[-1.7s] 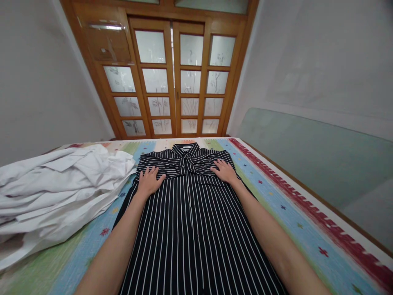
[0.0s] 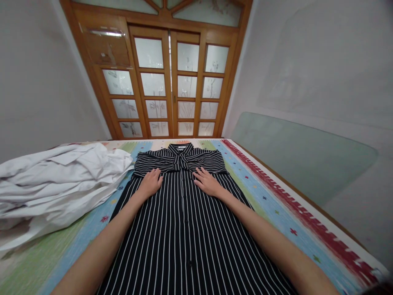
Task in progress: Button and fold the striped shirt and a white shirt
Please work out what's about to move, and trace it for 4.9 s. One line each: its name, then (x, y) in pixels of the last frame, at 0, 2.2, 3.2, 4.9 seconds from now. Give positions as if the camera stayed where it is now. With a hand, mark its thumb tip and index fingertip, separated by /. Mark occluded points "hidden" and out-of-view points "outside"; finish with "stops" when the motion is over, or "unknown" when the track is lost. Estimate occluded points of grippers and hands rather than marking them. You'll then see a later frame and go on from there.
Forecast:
black shirt with white stripes: (185, 211) (186, 213) (186, 214) (182, 198)
left hand: (161, 178)/(161, 172) (117, 207)/(112, 210) (118, 197)/(120, 188) (128, 195)/(124, 193)
right hand: (194, 181)/(193, 173) (243, 192)/(243, 183) (239, 182)/(236, 179) (230, 186)/(231, 180)

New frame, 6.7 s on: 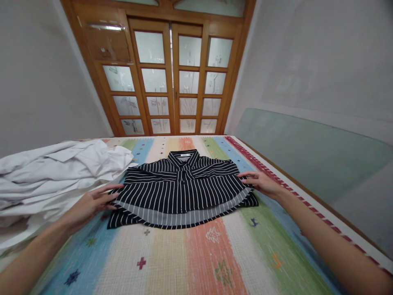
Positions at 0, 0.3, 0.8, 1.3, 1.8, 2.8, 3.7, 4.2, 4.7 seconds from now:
right hand: (241, 181)/(237, 176) (236, 165)/(233, 160) (226, 167)/(226, 157) (221, 160)/(222, 153) (240, 174)/(240, 171) (253, 191)/(252, 182) (259, 208)/(257, 190) (261, 209)/(255, 193) (236, 185)/(232, 184)

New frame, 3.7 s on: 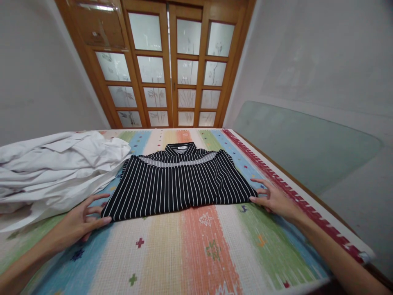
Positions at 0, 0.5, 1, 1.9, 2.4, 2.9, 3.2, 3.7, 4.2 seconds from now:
right hand: (249, 197)/(249, 181) (251, 197)/(247, 183) (229, 176)/(226, 175) (199, 164)/(197, 146) (194, 159)/(193, 148) (216, 161)/(216, 156) (201, 178)/(199, 166) (220, 196)/(215, 180) (233, 185)/(236, 178)

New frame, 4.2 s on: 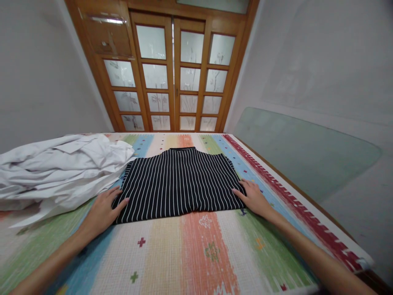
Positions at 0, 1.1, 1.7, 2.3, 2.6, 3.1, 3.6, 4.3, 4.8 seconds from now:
black shirt with white stripes: (181, 183) (181, 183) (180, 183) (181, 185) (180, 186) (180, 186) (180, 188) (186, 188) (185, 194)
left hand: (129, 198)/(125, 192) (126, 202)/(116, 206) (114, 221)/(93, 230) (117, 219)/(104, 228) (121, 207)/(113, 204) (203, 229)/(203, 202) (198, 224)/(201, 202) (186, 219)/(197, 207) (143, 184)/(155, 180)
right hand: (233, 189)/(236, 182) (241, 190)/(251, 200) (249, 203)/(257, 207) (251, 202)/(256, 207) (248, 194)/(249, 193) (178, 170)/(178, 162) (172, 159)/(180, 151) (183, 160)/(191, 151) (202, 162)/(209, 152)

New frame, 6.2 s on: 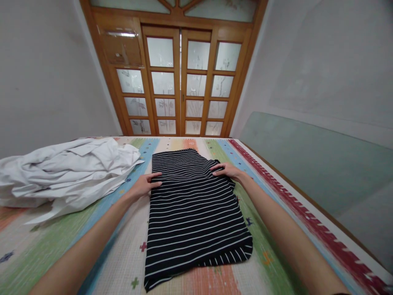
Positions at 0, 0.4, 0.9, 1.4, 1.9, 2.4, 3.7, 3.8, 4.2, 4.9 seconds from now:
left hand: (165, 183)/(164, 175) (163, 182)/(165, 178) (160, 178)/(162, 175) (156, 171)/(156, 172) (157, 172)/(157, 174) (157, 171)/(158, 173) (163, 161)/(157, 163) (162, 169)/(157, 169) (175, 208)/(173, 202) (166, 227)/(163, 235)
right hand: (213, 176)/(210, 170) (214, 178)/(211, 171) (216, 172)/(214, 162) (217, 172)/(215, 163) (218, 169)/(216, 165) (220, 161)/(219, 160) (220, 156)/(216, 154) (217, 167)/(213, 164) (207, 214)/(200, 199) (209, 241)/(211, 233)

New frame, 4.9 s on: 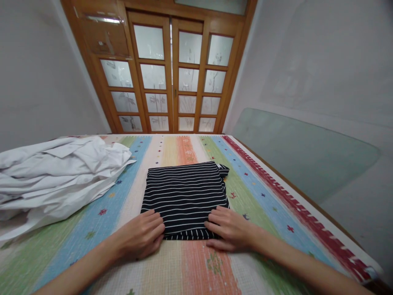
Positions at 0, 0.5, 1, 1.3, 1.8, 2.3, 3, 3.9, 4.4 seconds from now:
black shirt with white stripes: (185, 199) (185, 200) (185, 200) (185, 200) (186, 200) (202, 193) (201, 186) (225, 164) (228, 162)
left hand: (162, 231)/(159, 240) (165, 218)/(161, 224) (165, 208)/(167, 187) (165, 188)/(165, 178) (158, 178)/(161, 174) (174, 222)/(164, 229) (177, 208)/(178, 189) (218, 176)/(210, 166) (223, 175)/(213, 165)
right hand: (207, 240)/(209, 232) (198, 237)/(201, 234) (191, 240)/(178, 225) (192, 241)/(177, 227) (208, 229)/(190, 223) (228, 186)/(218, 181) (211, 216)/(200, 201) (233, 167)/(233, 164) (234, 170)/(234, 161)

